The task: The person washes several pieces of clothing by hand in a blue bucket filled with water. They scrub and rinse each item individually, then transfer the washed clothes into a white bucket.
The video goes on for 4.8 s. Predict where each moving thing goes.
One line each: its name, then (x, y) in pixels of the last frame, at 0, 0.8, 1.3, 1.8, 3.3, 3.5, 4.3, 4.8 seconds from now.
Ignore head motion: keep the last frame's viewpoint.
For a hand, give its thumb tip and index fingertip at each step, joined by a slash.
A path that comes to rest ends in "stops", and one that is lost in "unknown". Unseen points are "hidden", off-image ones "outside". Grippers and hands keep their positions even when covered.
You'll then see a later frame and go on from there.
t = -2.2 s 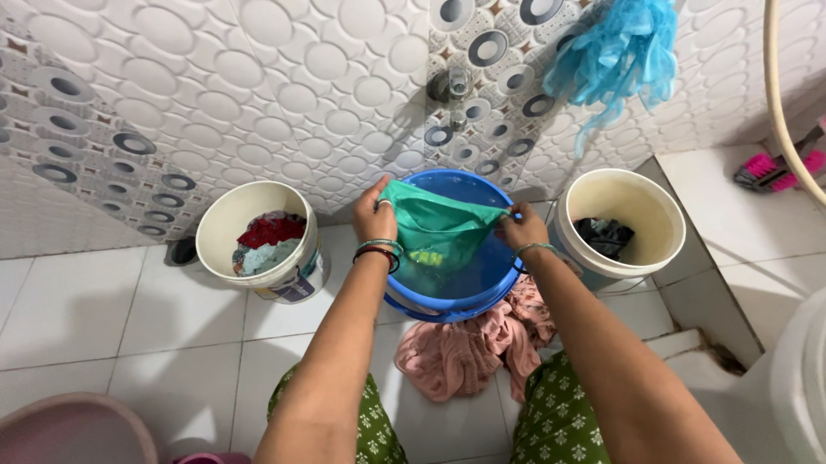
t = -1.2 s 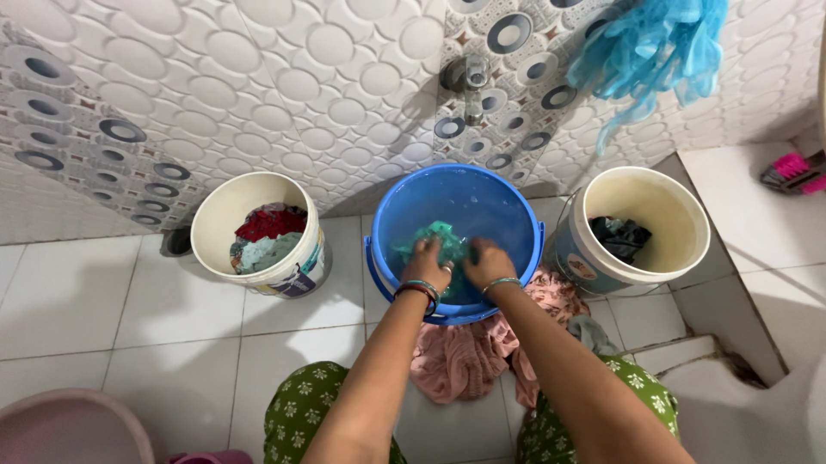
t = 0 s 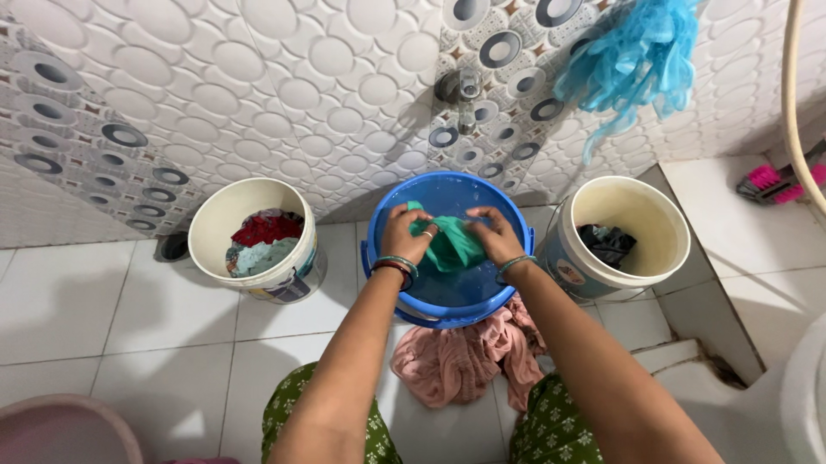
green garment: (449, 242) (444, 276) (454, 243) (455, 184) (423, 259) (441, 250) (461, 194) (454, 215)
left hand: (435, 231)/(428, 222) (427, 268)/(436, 258) (429, 202)/(429, 176) (460, 233)/(441, 211) (441, 295)/(441, 272) (463, 269)/(448, 229) (440, 210)/(434, 190) (455, 205)/(434, 189)
right hand: (473, 223)/(470, 217) (460, 267)/(451, 258) (445, 206)/(455, 195) (478, 118)/(469, 138) (452, 278)/(456, 264) (454, 246)/(458, 219) (488, 198)/(483, 171) (453, 226)/(450, 211)

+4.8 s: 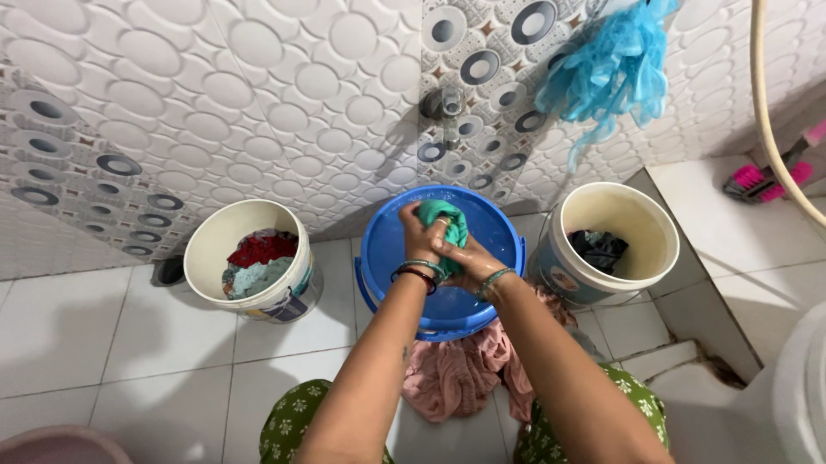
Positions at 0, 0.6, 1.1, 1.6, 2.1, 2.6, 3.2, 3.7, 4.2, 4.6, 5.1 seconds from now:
green garment: (444, 229) (441, 237) (446, 239) (457, 256) (451, 260) (463, 256) (519, 236) (554, 237) (590, 238) stops
left hand: (445, 219)/(424, 203) (412, 209)/(456, 190) (459, 234)/(455, 222) (465, 217)/(449, 207) (471, 216)/(476, 204) (458, 216)/(457, 207) (536, 226)/(513, 215) (600, 226)/(606, 218) (452, 238)/(455, 233) (422, 274)/(422, 267) (425, 280)/(426, 276)
right hand: (442, 241)/(440, 225) (448, 241)/(420, 249) (425, 265)/(430, 264) (436, 267)/(434, 270) (431, 272)/(433, 277) (422, 269)/(436, 248) (512, 246)/(514, 242) (596, 221)/(601, 224) (452, 249)/(455, 238) (430, 282)/(434, 268) (436, 290)/(439, 277)

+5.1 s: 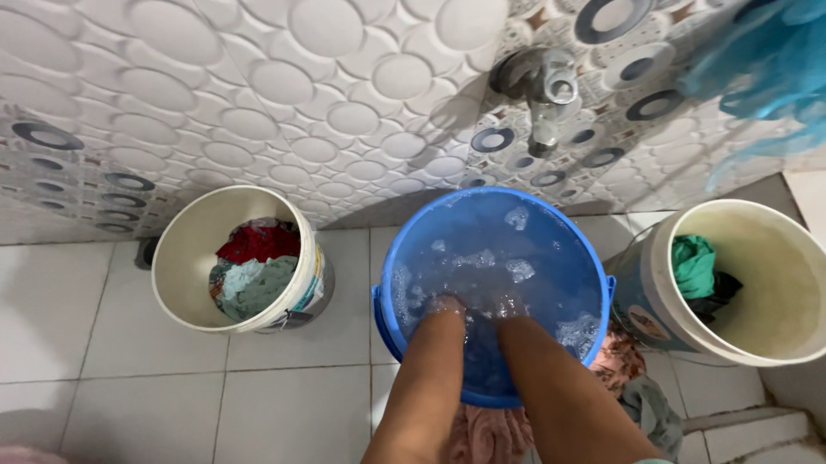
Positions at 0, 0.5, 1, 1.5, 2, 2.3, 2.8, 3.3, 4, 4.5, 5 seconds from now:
plain pink garment: (490, 432) (490, 432) (490, 432) (490, 432) (490, 432) (490, 432) (508, 443) (498, 432) outside outside (560, 407)
left hand: (467, 291)/(469, 284) (468, 302)/(470, 297) (483, 271)/(490, 263) (519, 317)/(523, 308) (632, 379)/(650, 366) (651, 411)/(660, 396) (565, 419)/(564, 384) (506, 409)/(515, 387) (672, 449)/(685, 418) outside/(772, 430) (499, 374)/(480, 283)
right hand: (477, 298)/(482, 281) (478, 303)/(483, 287) (480, 311)/(482, 293) (514, 344)/(516, 322) (621, 377)/(625, 355) (651, 416)/(647, 393) (563, 422)/(564, 404) (522, 450)/(531, 405) (624, 398)/(632, 370) (734, 306)/(765, 274) (519, 333)/(566, 280)

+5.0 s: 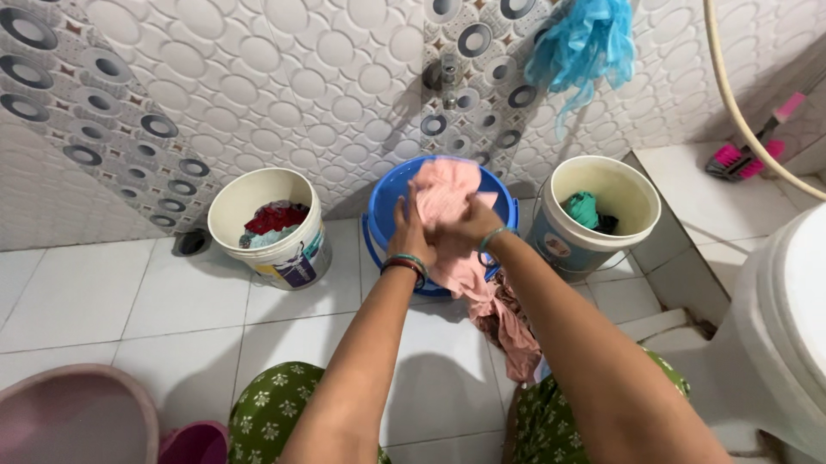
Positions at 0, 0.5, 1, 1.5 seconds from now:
plain pink garment: (452, 219) (448, 240) (445, 242) (445, 218)
left hand: (430, 245)/(406, 180) (441, 265)/(441, 235) (438, 261)/(434, 247) (440, 252)/(428, 232)
right hand: (441, 224)/(468, 197) (478, 270)/(501, 244) (464, 302)/(474, 311) (488, 231)/(499, 220)

